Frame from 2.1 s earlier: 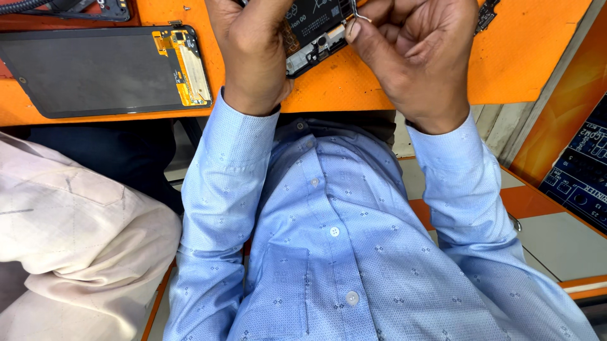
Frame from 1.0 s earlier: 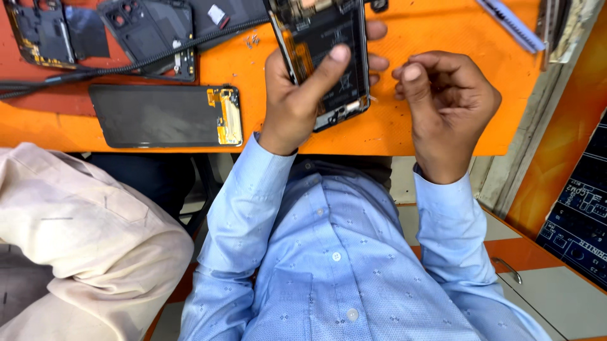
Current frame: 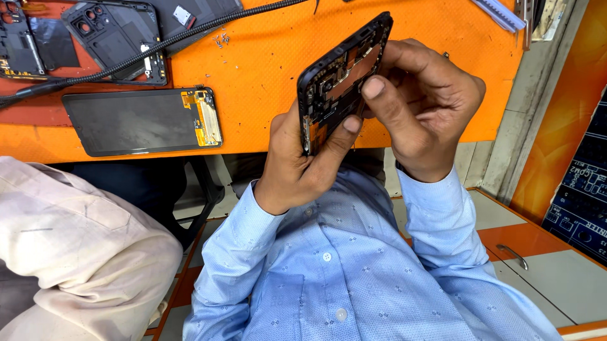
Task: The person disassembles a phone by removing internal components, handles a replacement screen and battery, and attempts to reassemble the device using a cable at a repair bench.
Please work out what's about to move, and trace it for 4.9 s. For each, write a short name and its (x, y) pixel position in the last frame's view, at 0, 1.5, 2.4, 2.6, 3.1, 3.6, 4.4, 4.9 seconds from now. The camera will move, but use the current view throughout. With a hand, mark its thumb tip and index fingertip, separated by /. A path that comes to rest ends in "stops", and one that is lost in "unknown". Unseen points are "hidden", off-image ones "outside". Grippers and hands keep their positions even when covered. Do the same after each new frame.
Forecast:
opened phone chassis with battery: (341, 83) (341, 79) (309, 78) (287, 78) (301, 83) (367, 115) (343, 178) (335, 187)
left hand: (354, 121)/(349, 95) (352, 119)/(349, 87) (338, 103)/(340, 74) (301, 76)/(320, 52) (310, 98)/(295, 53) (264, 145)/(260, 109) (321, 145)/(321, 126) (319, 152)/(320, 140)
right hand: (372, 80)/(380, 49) (344, 100)/(361, 46) (378, 75)/(377, 42) (389, 86)/(378, 83) (368, 103)/(369, 91) (433, 91)/(442, 62) (378, 148)/(376, 124) (357, 162)/(350, 142)

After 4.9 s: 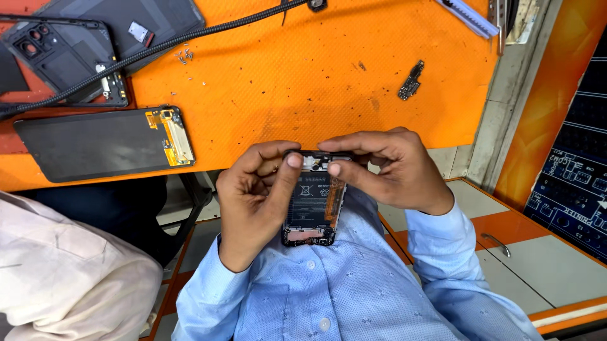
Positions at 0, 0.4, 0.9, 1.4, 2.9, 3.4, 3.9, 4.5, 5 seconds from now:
opened phone chassis with battery: (315, 197) (319, 198) (319, 199) (321, 198) (308, 198) (306, 204) (306, 208) (310, 209) (314, 210)
small black circuit board: (411, 81) (411, 81) (383, 84) (384, 89) (308, 159) (303, 162) (304, 168) (307, 175) (302, 179)
left hand: (296, 162)/(297, 149) (304, 174)/(304, 143) (304, 177)/(306, 144) (304, 176)/(306, 141) (298, 172)/(300, 136) (295, 176)/(297, 137) (299, 182)/(302, 147) (296, 188)/(302, 154) (297, 188)/(298, 164)
right hand: (336, 170)/(329, 150) (397, 102)/(430, 69) (382, 117)/(393, 104) (385, 99)/(402, 89) (331, 163)/(322, 156) (333, 161)/(314, 156) (324, 162)/(320, 158) (323, 170)/(328, 158) (314, 177)/(319, 158)

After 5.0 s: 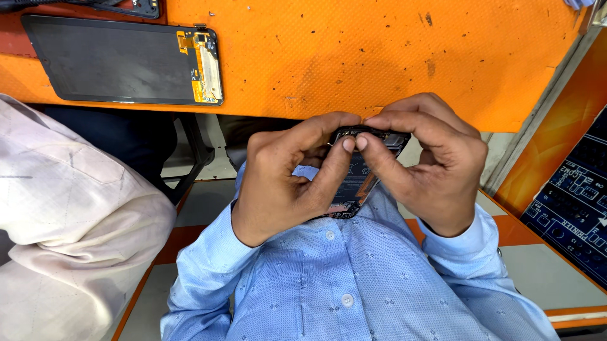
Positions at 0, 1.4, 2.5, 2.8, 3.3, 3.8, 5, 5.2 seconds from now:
opened phone chassis with battery: (358, 172) (356, 173) (343, 169) (347, 163) (343, 167) (343, 167) (352, 156) (354, 156)
small black circuit board: (358, 134) (354, 146) (352, 126) (352, 127) hidden hidden (361, 140) (363, 140)
left hand: (348, 143)/(352, 118) (350, 156)/(348, 128) (327, 145)/(339, 110) (331, 149)/(339, 107) (332, 148)/(340, 108) (332, 146)/(340, 104) (342, 155)/(346, 120) (344, 155)/(350, 118)
right hand: (363, 137)/(374, 117) (382, 144)/(391, 125) (340, 140)/(354, 131) (328, 163)/(337, 162) (331, 141)/(335, 122) (340, 145)/(349, 121) (347, 156)/(365, 144) (353, 159)/(364, 146)

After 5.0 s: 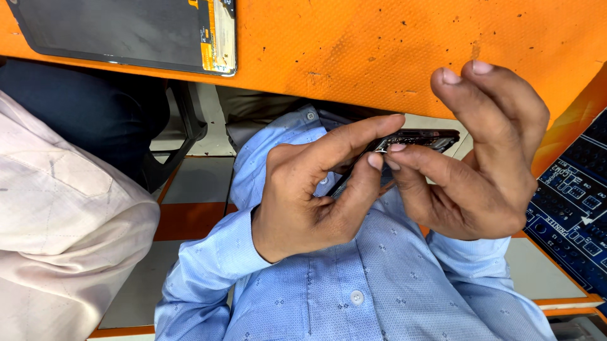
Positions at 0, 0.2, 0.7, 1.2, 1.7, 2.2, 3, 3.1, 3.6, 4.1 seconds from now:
left hand: (377, 156)/(388, 118) (378, 156)/(392, 115) (380, 154)/(386, 119) (384, 157)/(392, 122) (388, 159)/(401, 121) (377, 150)/(392, 109) (381, 153)/(391, 115) (384, 153)/(387, 116) (380, 151)/(387, 114) (365, 154)/(386, 106)
right hand: (374, 155)/(398, 143) (382, 159)/(396, 146) (380, 158)/(404, 142) (404, 157)/(428, 130) (406, 151)/(422, 129) (404, 139)/(417, 116) (395, 137)/(420, 119) (396, 137)/(419, 118) (403, 133)/(421, 113) (401, 129)/(418, 111)

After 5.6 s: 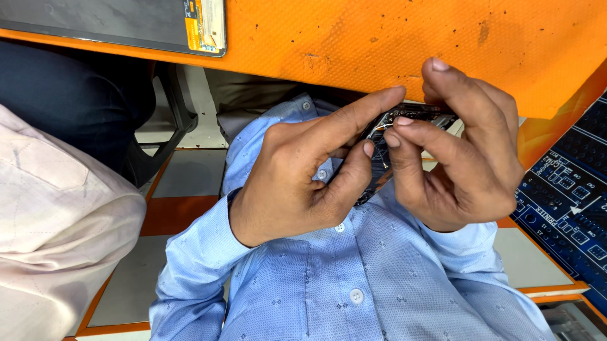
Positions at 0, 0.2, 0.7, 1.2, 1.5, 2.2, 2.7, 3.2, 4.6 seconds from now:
opened phone chassis with battery: (389, 147) (388, 147) (389, 151) (389, 149) (392, 146) (392, 146) (394, 150) (398, 152) (414, 162)
small black circuit board: (402, 115) (402, 116) (401, 126) (397, 126) (400, 133) (403, 131) (401, 130) (409, 134) hidden
left hand: (367, 146)/(389, 89) (371, 145)/(393, 86) (375, 153)/(397, 96) (377, 146)/(395, 100) (379, 149)/(392, 109) (380, 148)/(394, 106) (381, 144)/(396, 105) (387, 150)/(396, 113) (387, 176)/(405, 138)
right hand: (384, 116)/(402, 112) (383, 113)/(406, 116) (387, 116)/(410, 126) (385, 121)/(409, 125) (379, 128)/(406, 136) (382, 129)/(409, 129) (406, 135)/(436, 119) (407, 134)/(442, 114) (411, 152)/(459, 118)

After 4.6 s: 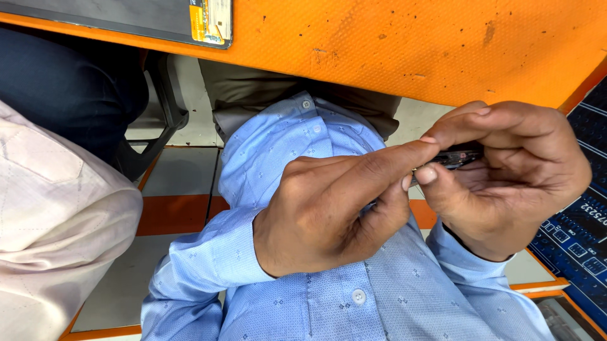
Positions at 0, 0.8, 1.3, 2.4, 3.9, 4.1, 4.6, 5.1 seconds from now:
opened phone chassis with battery: (427, 165) (420, 168) (411, 167) (507, 82) (489, 71) (504, 64) (475, 32) (520, 32)
left hand: (399, 179)/(422, 141) (403, 184)/(418, 146) (407, 168)/(412, 135) outside (476, 20)/outside (488, 20)/outside outside outside
right hand: (422, 154)/(474, 120) (415, 157)/(483, 112) (414, 148)/(488, 107) (554, 51)/outside (520, 64)/(537, 31) (522, 55)/(539, 27) (472, 50)/outside outside

